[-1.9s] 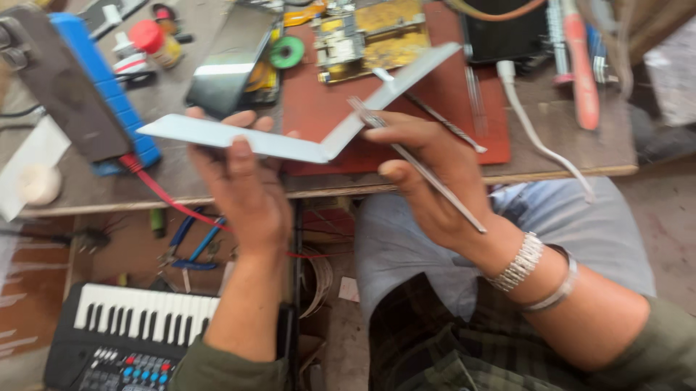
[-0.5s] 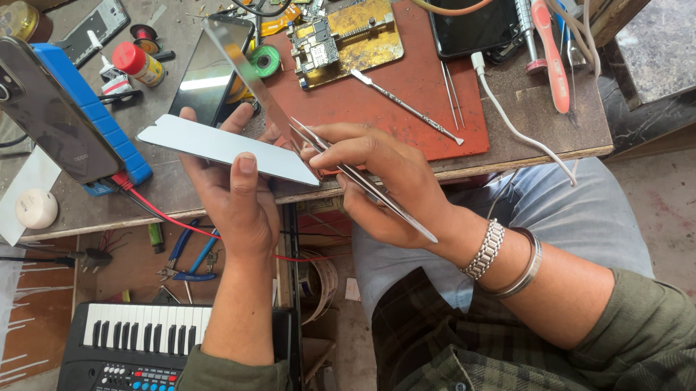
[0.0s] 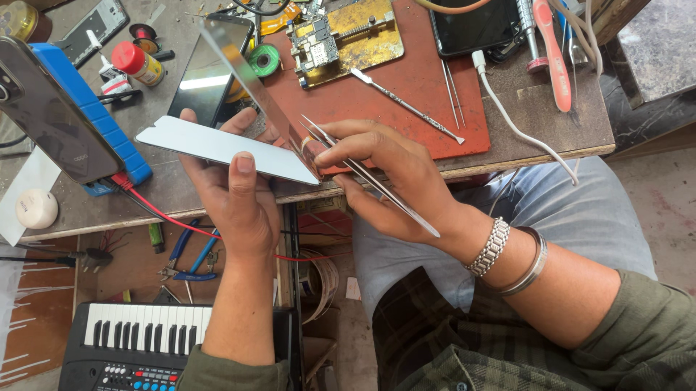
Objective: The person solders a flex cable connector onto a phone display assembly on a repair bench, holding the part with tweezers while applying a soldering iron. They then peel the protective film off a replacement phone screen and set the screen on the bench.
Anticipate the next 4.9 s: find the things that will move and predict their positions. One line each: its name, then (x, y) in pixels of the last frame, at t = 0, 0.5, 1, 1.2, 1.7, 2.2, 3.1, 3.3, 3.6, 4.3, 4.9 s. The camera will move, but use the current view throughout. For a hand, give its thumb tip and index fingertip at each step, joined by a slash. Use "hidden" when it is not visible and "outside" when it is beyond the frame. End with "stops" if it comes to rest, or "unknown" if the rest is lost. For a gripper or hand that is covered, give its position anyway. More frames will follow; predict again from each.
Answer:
phone display panel with hinged white backing: (231, 148) (232, 148) (237, 149) (239, 150) (242, 153) (252, 148) (259, 147) stops
long metal tweezers: (370, 178) (368, 186) (375, 186) (378, 187) (386, 187) (454, 166) (463, 139) (458, 137) (453, 141) (449, 129) (449, 117)
clear plastic sheet: (257, 92) (309, 90) (386, 101) (387, 100) (388, 103) (395, 101) (388, 117) stops
left hand: (243, 156)/(188, 115) (241, 154)/(189, 118) (246, 154)/(193, 123) (246, 154)/(193, 123) (254, 156)/(193, 125) (267, 153)/(203, 124) (282, 158)/(207, 124) (283, 158)/(207, 126) (284, 158)/(207, 125) (287, 159)/(206, 123) (294, 161)/(207, 123)
right hand: (340, 181)/(329, 155) (333, 185)/(339, 160) (338, 179)/(354, 160) (338, 179)/(356, 160) (344, 177)/(362, 159) (392, 152)/(400, 123) (397, 170)/(395, 143) (392, 170)/(391, 141) (389, 170)/(389, 144) (389, 155)/(389, 138) (389, 143)/(388, 133)

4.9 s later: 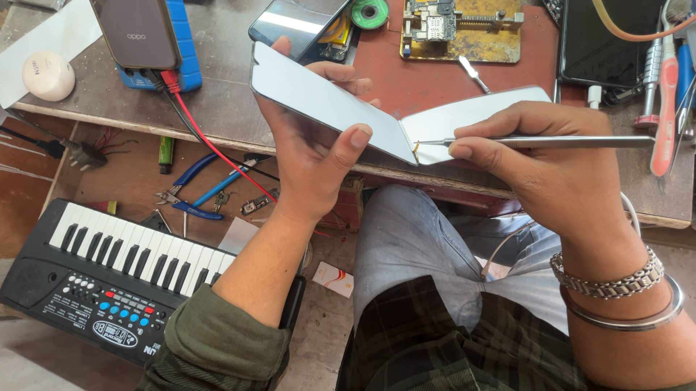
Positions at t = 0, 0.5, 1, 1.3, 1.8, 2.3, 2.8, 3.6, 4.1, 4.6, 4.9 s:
long metal tweezers: (536, 141) (531, 149) (500, 198) (490, 198) (489, 194) (488, 188) (493, 180) (507, 170) (513, 162) (516, 160) (529, 152)
thin gold flex cable strip: (415, 147) (413, 149) (397, 159) (398, 158) (398, 159) (398, 158) (404, 148) (409, 138) (412, 128) (416, 120) (422, 108)
left hand: (364, 129)/(282, 55) (361, 127)/(283, 54) (347, 140)/(289, 40) (349, 143)/(287, 42) (351, 146)/(290, 45) (352, 147)/(294, 44) (352, 150)/(295, 44) stops
right hand: (462, 146)/(464, 135) (458, 154)/(464, 141) (442, 186)/(463, 166) (436, 192)/(454, 165) (434, 198)/(450, 167) (431, 189)/(447, 168) (439, 174)/(450, 159) (455, 162)/(465, 147) (462, 151)/(469, 144) (465, 144)/(472, 142) (481, 136)/(492, 132)

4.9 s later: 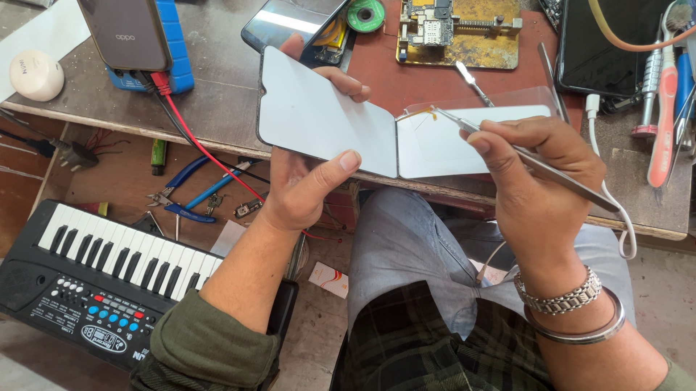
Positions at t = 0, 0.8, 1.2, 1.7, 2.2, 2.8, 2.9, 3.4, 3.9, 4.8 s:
phone display panel with hinged white backing: (327, 114) (323, 111) (316, 97) (314, 91) (325, 111) stops
long metal tweezers: (525, 160) (516, 172) (508, 172) (500, 161) (488, 161) (470, 183) (473, 186) (483, 216) (496, 230) (494, 219)
clear plastic sheet: (482, 122) (490, 122) (491, 113) (481, 106) (473, 105) (473, 113) (471, 114) (477, 120) (471, 127) (471, 126)
thin gold flex cable strip: (419, 113) (422, 111) (417, 112) (411, 109) (407, 111) (401, 131) (400, 131) (398, 151) (390, 153) (385, 153)
left hand: (353, 160)/(298, 47) (351, 152)/(292, 47) (336, 127)/(277, 36) (311, 88)/(296, 52) (281, 140)/(290, 138) (374, 164)/(376, 146) (389, 154)/(393, 136) (387, 163)/(393, 151) (384, 171)/(394, 159) (378, 168)/(386, 159)
right hand: (478, 143)/(489, 139) (470, 150)/(487, 144) (465, 154)/(479, 146) (460, 143)/(467, 134) (450, 142)/(457, 133) (429, 171)/(441, 154) (430, 174)/(443, 157) (430, 203)/(446, 184) (442, 204)/(459, 188) (440, 194)/(459, 185)

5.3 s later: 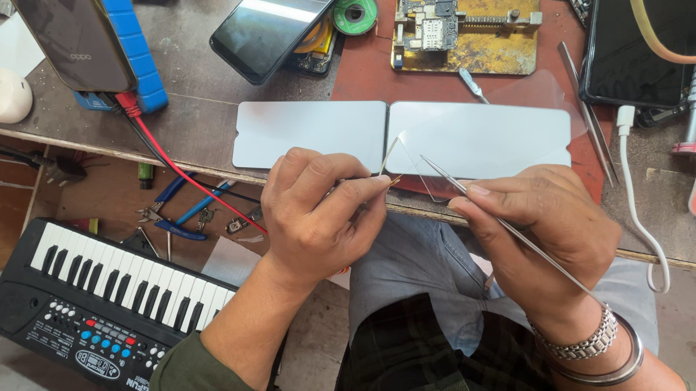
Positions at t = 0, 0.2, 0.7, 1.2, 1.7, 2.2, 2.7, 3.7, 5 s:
long metal tweezers: (511, 230) (516, 229) (528, 219) (523, 213) (543, 223) (680, 202) (687, 189) (547, 204) (576, 213)
clear plastic sheet: (489, 137) (489, 137) (493, 139) (442, 150) (440, 147) (440, 138) (437, 134) (437, 140) (437, 140)
thin gold flex cable strip: (386, 168) (386, 166) (377, 171) (334, 156) (348, 150) (352, 143) (356, 140) (343, 186) (343, 186)
left hand: (380, 184)/(382, 182) (379, 184)/(379, 182) (363, 185)/(360, 186) (332, 165)/(317, 170) (342, 156)/(332, 159) (349, 147)/(340, 149) (352, 139)/(341, 137) (377, 171)/(365, 155) (434, 321)/(417, 298)
right hand: (455, 204)/(476, 192) (461, 199)/(482, 187) (472, 188)/(492, 178) (471, 177)/(492, 170) (503, 177)/(527, 154) (638, 152)/(615, 120) outside/(601, 122) (477, 180)/(501, 164) (500, 190)/(523, 174)

